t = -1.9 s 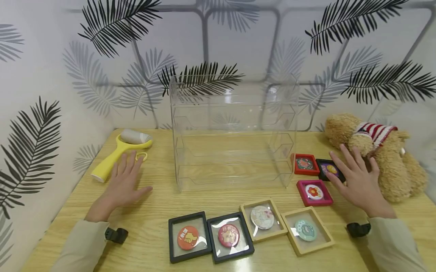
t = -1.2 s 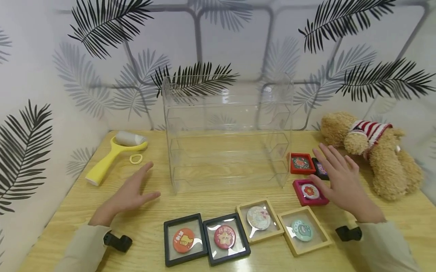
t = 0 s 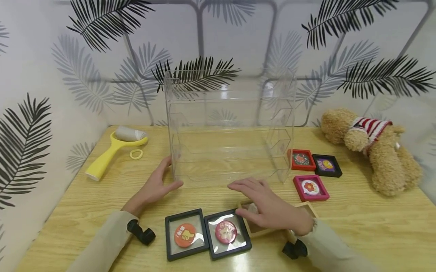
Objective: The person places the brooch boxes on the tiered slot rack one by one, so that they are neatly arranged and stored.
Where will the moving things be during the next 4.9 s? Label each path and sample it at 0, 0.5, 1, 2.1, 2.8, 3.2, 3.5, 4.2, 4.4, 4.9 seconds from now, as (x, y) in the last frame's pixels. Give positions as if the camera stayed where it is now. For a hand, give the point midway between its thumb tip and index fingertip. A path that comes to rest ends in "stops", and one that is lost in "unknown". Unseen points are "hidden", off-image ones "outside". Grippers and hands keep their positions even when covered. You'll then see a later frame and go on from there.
black frame box with orange thumbs-up brooch: (187, 234) (187, 234) (187, 235) (191, 209) (202, 136) (204, 78) (204, 67) (203, 78) stops
right hand: (231, 194) (199, 221) (197, 222) (205, 192) (215, 130) (221, 78) (218, 64) (213, 70) (217, 71) (230, 109)

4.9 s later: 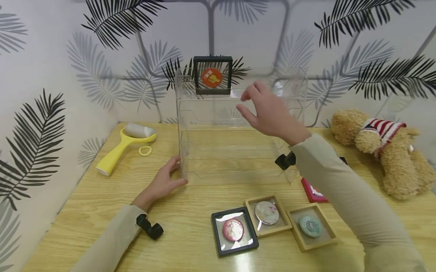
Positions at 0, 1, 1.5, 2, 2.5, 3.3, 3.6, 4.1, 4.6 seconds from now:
black frame box with red star brooch: (234, 231) (234, 231) (234, 231) (236, 232) (238, 213) (245, 192) (258, 152) (278, 75) (273, 58)
right hand: (240, 107) (240, 203) (242, 221) (241, 224) (245, 205) (257, 173) (271, 139) (292, 76) (287, 54)

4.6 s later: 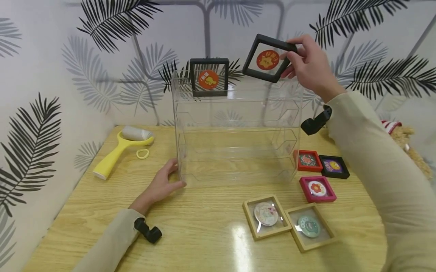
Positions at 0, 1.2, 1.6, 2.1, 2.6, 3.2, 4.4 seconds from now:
black frame box with red star brooch: (268, 59) (265, 76) stops
wooden frame box with white brooch: (267, 217) (267, 217) (267, 217) (267, 217) (267, 217) (268, 217) (266, 194)
right hand: (282, 55) (279, 66) (284, 96) (283, 157) (276, 194) (271, 208) (269, 187)

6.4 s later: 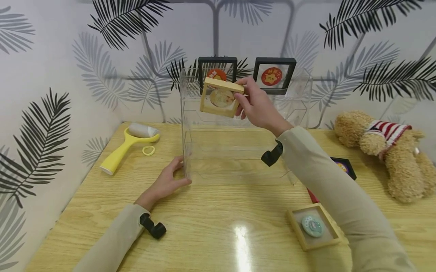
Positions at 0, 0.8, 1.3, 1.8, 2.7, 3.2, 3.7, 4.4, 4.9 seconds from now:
wooden frame box with white brooch: (221, 97) (217, 110) stops
wooden frame box with teal brooch: (313, 227) (313, 227) (313, 227) (313, 227) (313, 227) (313, 227) (311, 227) (310, 205) (290, 197)
right hand: (234, 95) (231, 104) (243, 115) (256, 147) (287, 192) (310, 214) (310, 219) (309, 200) (299, 179)

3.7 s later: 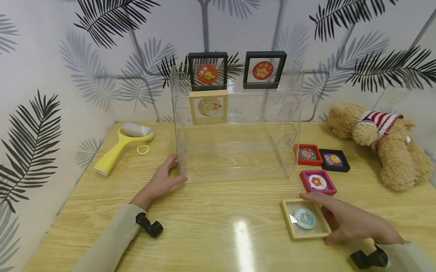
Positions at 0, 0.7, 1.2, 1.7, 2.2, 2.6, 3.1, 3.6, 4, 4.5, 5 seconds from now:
wooden frame box with teal brooch: (305, 219) (304, 197) (284, 190) (276, 134) (268, 92) (259, 104) stops
right hand: (305, 212) (304, 193) (293, 173) (288, 127) (278, 90) (268, 97) (273, 100) (294, 106) (304, 126) (306, 148) (307, 154)

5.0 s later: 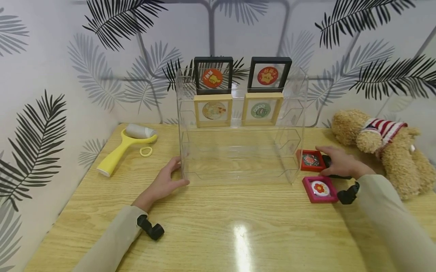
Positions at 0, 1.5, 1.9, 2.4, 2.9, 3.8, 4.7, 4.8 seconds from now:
small red brooch box: (311, 160) (306, 165) (264, 152) (226, 135) (218, 145) stops
right hand: (310, 159) (313, 158) (276, 143) (236, 131) (225, 139) (266, 130) (327, 154) (329, 157)

